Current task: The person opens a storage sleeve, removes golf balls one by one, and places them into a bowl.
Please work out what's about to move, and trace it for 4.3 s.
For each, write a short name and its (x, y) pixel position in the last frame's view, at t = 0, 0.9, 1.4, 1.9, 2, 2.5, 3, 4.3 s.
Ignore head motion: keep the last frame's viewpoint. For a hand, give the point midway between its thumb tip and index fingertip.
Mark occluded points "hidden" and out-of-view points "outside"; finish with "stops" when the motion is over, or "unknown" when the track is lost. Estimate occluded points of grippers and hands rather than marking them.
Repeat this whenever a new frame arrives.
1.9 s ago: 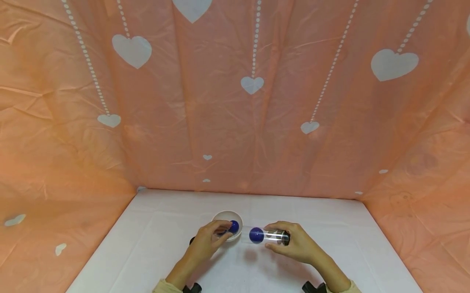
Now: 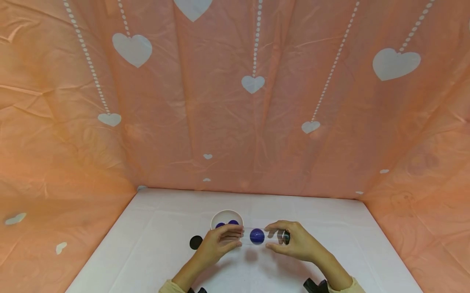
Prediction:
blue golf ball: (257, 237) (247, 237) (241, 236) (236, 229) (235, 228) (232, 225) (232, 227) (232, 221)
left hand: (240, 237) (239, 237) (239, 237) (232, 230) (231, 229) (228, 227) (227, 229) (216, 221)

